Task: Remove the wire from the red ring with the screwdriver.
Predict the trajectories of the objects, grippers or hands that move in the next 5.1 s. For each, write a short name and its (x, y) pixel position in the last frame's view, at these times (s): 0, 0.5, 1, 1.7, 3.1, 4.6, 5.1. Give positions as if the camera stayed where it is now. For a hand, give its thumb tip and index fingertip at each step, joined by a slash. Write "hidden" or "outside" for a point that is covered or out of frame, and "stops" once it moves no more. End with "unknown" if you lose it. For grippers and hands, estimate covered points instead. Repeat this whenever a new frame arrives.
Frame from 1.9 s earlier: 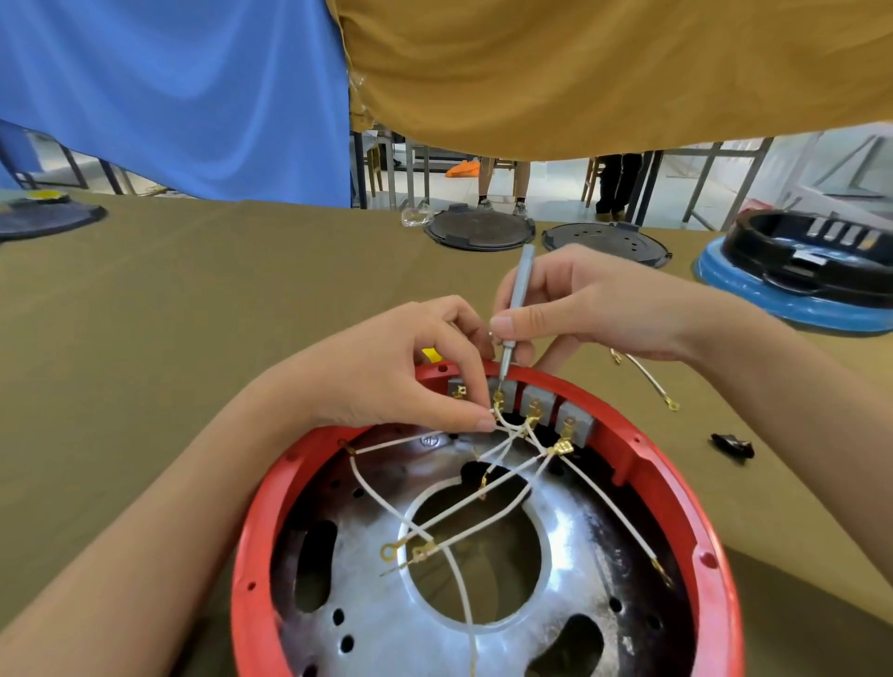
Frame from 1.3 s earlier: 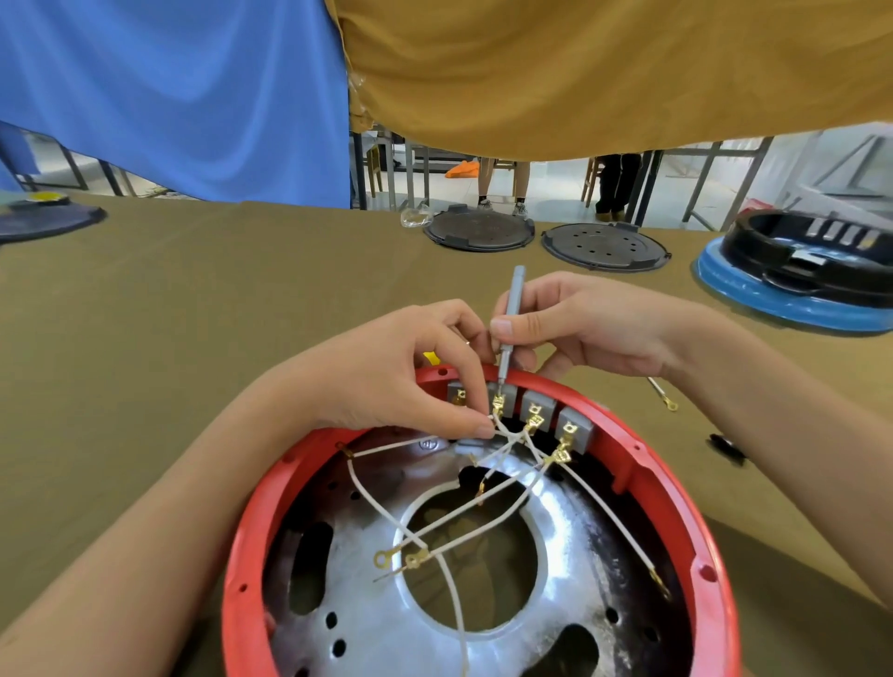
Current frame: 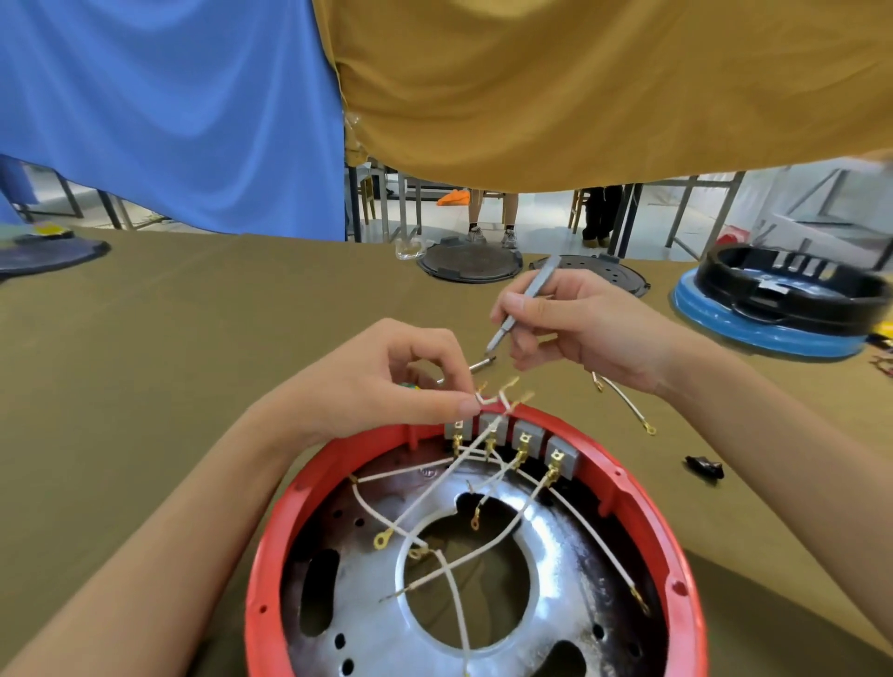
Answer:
gray screwdriver: (522, 303) (585, 320) (674, 336) (647, 340) (515, 363) (520, 372) (508, 370)
red ring housing with metal plate: (474, 575) (474, 575) (456, 571) (481, 553) (501, 553) (506, 561) (510, 561)
long white wire with brass terminals: (474, 442) (535, 380) (632, 371) (643, 450) hidden hidden hidden
left hand: (481, 409)/(470, 406) (488, 368)/(466, 369) (469, 400)/(483, 394) (465, 385)/(467, 384) (454, 406)/(474, 392) (456, 418)/(477, 385) (457, 416)/(473, 384)
right hand: (500, 305)/(494, 323) (523, 345)/(543, 324) (622, 353)/(636, 333) (616, 337)/(603, 337) (485, 345)/(500, 372) (490, 344)/(510, 382) (479, 355)/(488, 378)

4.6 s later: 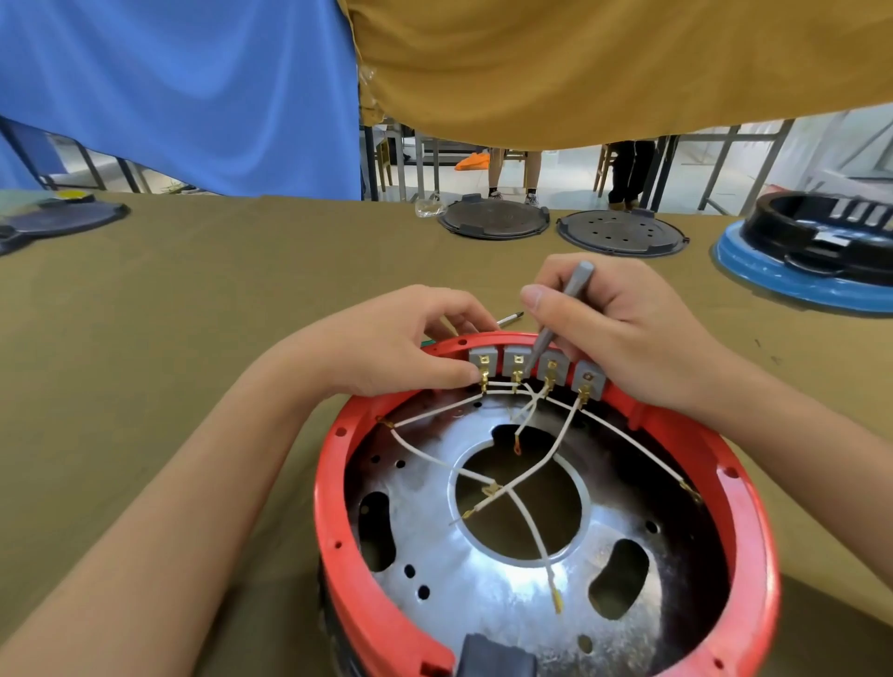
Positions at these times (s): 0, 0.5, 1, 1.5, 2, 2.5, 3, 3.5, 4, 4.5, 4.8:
gray screwdriver: (557, 318) (545, 315) (544, 313) (540, 319) (538, 326) (533, 310) (529, 317) (525, 310) (529, 306) (529, 308) (536, 335)
left hand: (485, 370)/(508, 336) (485, 368)/(502, 335) (481, 371)/(488, 346) stops
right hand: (524, 288)/(545, 330) (513, 299)/(521, 325) (514, 300)/(520, 323) (511, 305)/(518, 326) (505, 323)/(513, 338) (502, 297)/(516, 321) (495, 318)/(513, 335) (490, 301)/(503, 324) (501, 288)/(512, 320) (495, 298)/(505, 322) (494, 344)/(498, 349)

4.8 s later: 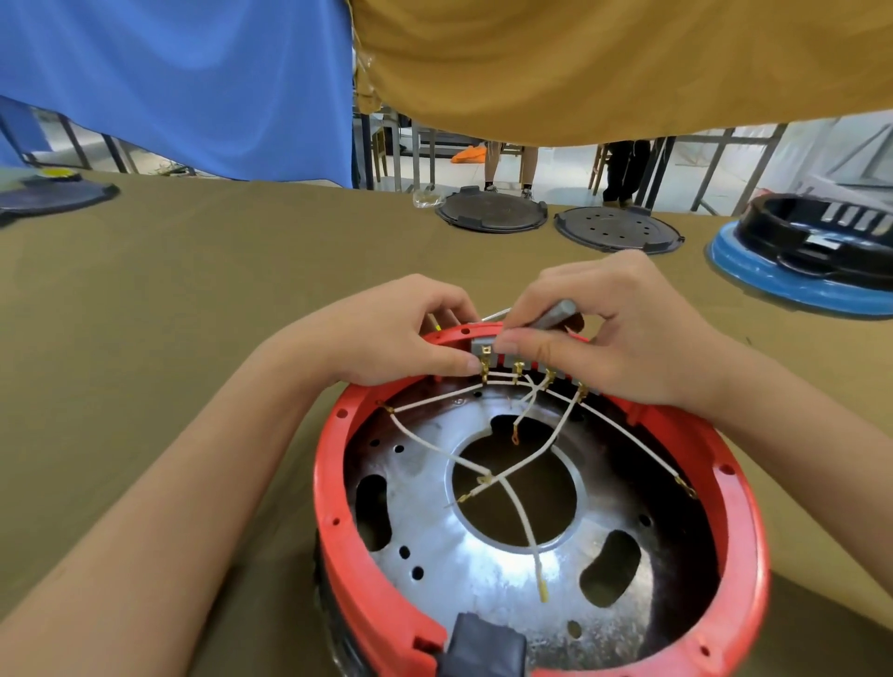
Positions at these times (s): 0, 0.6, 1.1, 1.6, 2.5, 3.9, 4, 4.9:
gray screwdriver: (539, 325) (532, 305) (531, 297) (532, 310) (527, 295) (524, 295) (525, 295) (540, 289)
left hand: (488, 363)/(486, 341) (488, 366)/(489, 341) (486, 366)/(484, 341) (488, 364)/(485, 341) (486, 373)/(477, 342) (507, 392)/(484, 378) (513, 392)/(477, 372) (509, 390)/(504, 372)
right hand: (497, 333)/(499, 338) (498, 302)/(507, 320) (494, 290)/(509, 318) (491, 311)/(500, 325) (496, 282)/(516, 313) (497, 276)/(512, 312) (498, 280)/(512, 312) (510, 264)/(523, 304)

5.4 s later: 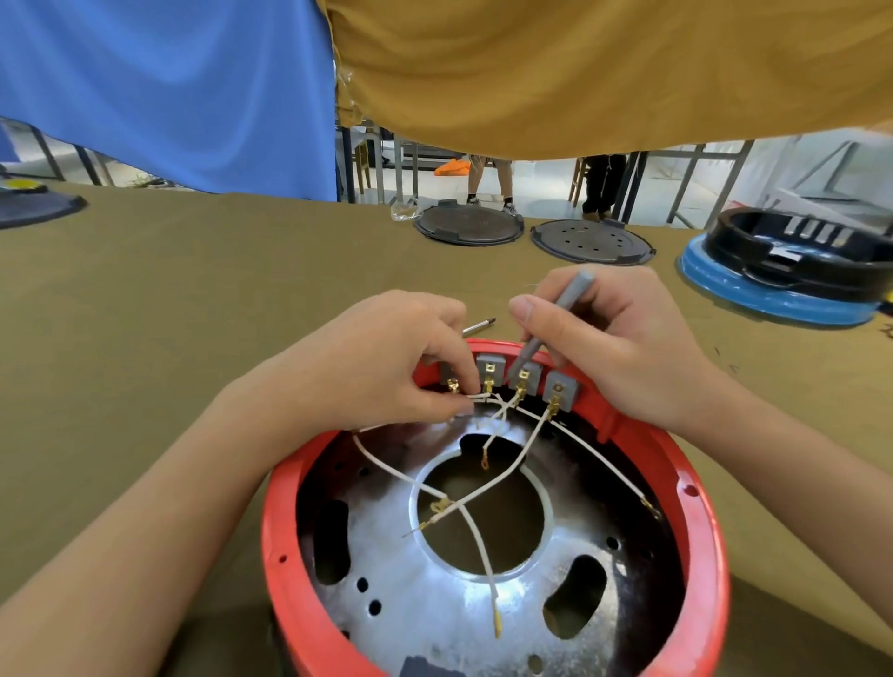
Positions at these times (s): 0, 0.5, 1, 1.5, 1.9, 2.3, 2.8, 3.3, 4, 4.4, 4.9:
gray screwdriver: (550, 321) (544, 330) (542, 332) (537, 316) (537, 315) (530, 321) (546, 314) (553, 265) (614, 275) (596, 275) (567, 277)
red ring housing with metal plate: (495, 528) (494, 525) (496, 523) (496, 524) (498, 524) (496, 518) (497, 524) (497, 524) (484, 520) (474, 514) (483, 513)
short branched white wire with brass terminals: (502, 410) (501, 411) (500, 409) (500, 412) (496, 414) (495, 412) (468, 407) (481, 318) (590, 318) (620, 384) (634, 383)
left hand: (478, 406)/(479, 396) (479, 406)/(478, 402) (479, 407)/(477, 401) (482, 408)/(477, 403) (480, 406)/(476, 404) (481, 405)/(480, 403) (452, 409)/(453, 411) (463, 323)/(461, 327) (461, 348)/(481, 339) (457, 344)/(474, 337) (463, 351)/(498, 327)
right hand: (517, 297)/(530, 338) (502, 329)/(505, 348) (497, 339)/(505, 356) (502, 305)/(511, 333) (505, 295)/(514, 330) (500, 291)/(514, 331) (523, 276)/(522, 322) (524, 269)/(525, 293) (582, 314)/(606, 282) (616, 372)/(622, 337) (551, 250)/(532, 289)

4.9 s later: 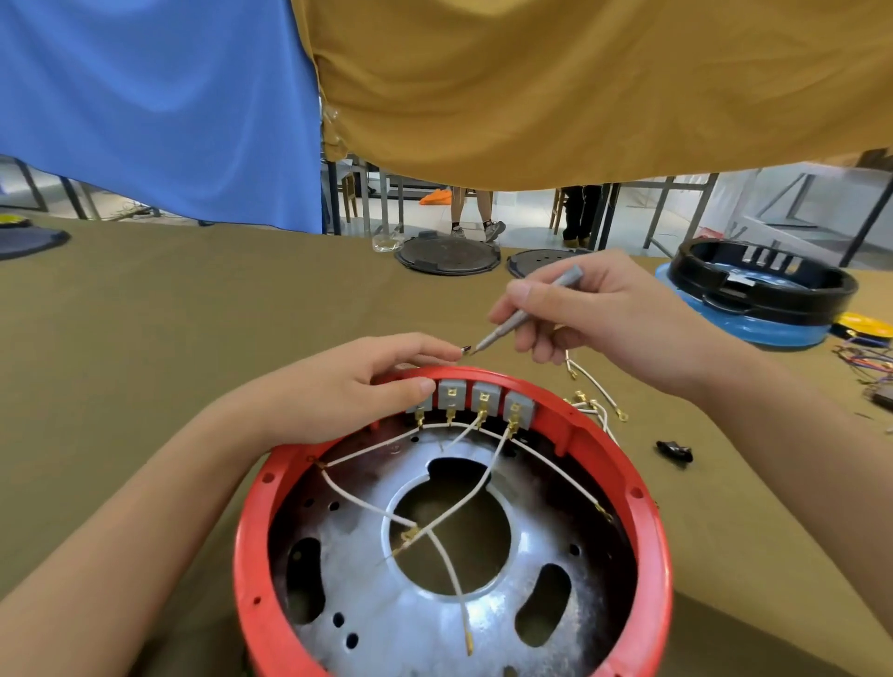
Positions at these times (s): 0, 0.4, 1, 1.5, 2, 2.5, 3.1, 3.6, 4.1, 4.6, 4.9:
gray screwdriver: (527, 310) (518, 350) (507, 366) (519, 381) (509, 344) (508, 355) (512, 368) (506, 338) (514, 347) (519, 348) (529, 357)
left hand: (434, 380)/(467, 356) (424, 380)/(459, 366) (452, 455)/(458, 432) (463, 446)/(480, 423) (463, 452)/(476, 424) (465, 450)/(481, 419) stops
right hand: (511, 285)/(497, 321) (487, 336)/(502, 365) (467, 378)/(472, 393) (481, 401)/(477, 403) (469, 338)/(483, 366) (467, 370)/(468, 384) (479, 389)/(472, 391) (473, 325)/(485, 357) (482, 344)/(484, 364) (491, 349)/(488, 364) (504, 361)/(496, 372)

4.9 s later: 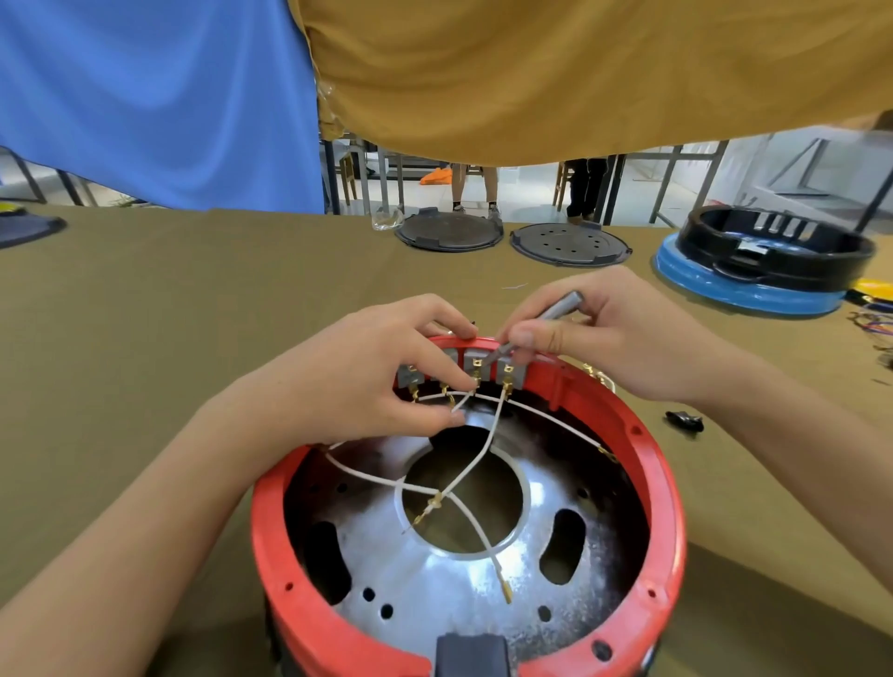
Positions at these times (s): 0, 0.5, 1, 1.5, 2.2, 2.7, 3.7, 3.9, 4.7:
gray screwdriver: (534, 327) (528, 315) (530, 322) (524, 309) (516, 314) stops
left hand: (470, 416)/(483, 393) (469, 412)/(483, 389) (467, 405)/(485, 387) (463, 403)/(480, 388) (478, 425)/(476, 395) (480, 386)/(467, 400) (480, 389)/(467, 397) (483, 389)/(471, 395) (474, 388)/(463, 398)
right hand: (509, 331)/(501, 343) (499, 307)/(502, 333) (500, 316)/(503, 340) (491, 298)/(500, 328) (483, 294)/(497, 334) (477, 309)/(492, 333) (475, 312)/(483, 338) (477, 289)/(487, 327) (485, 292)/(492, 323)

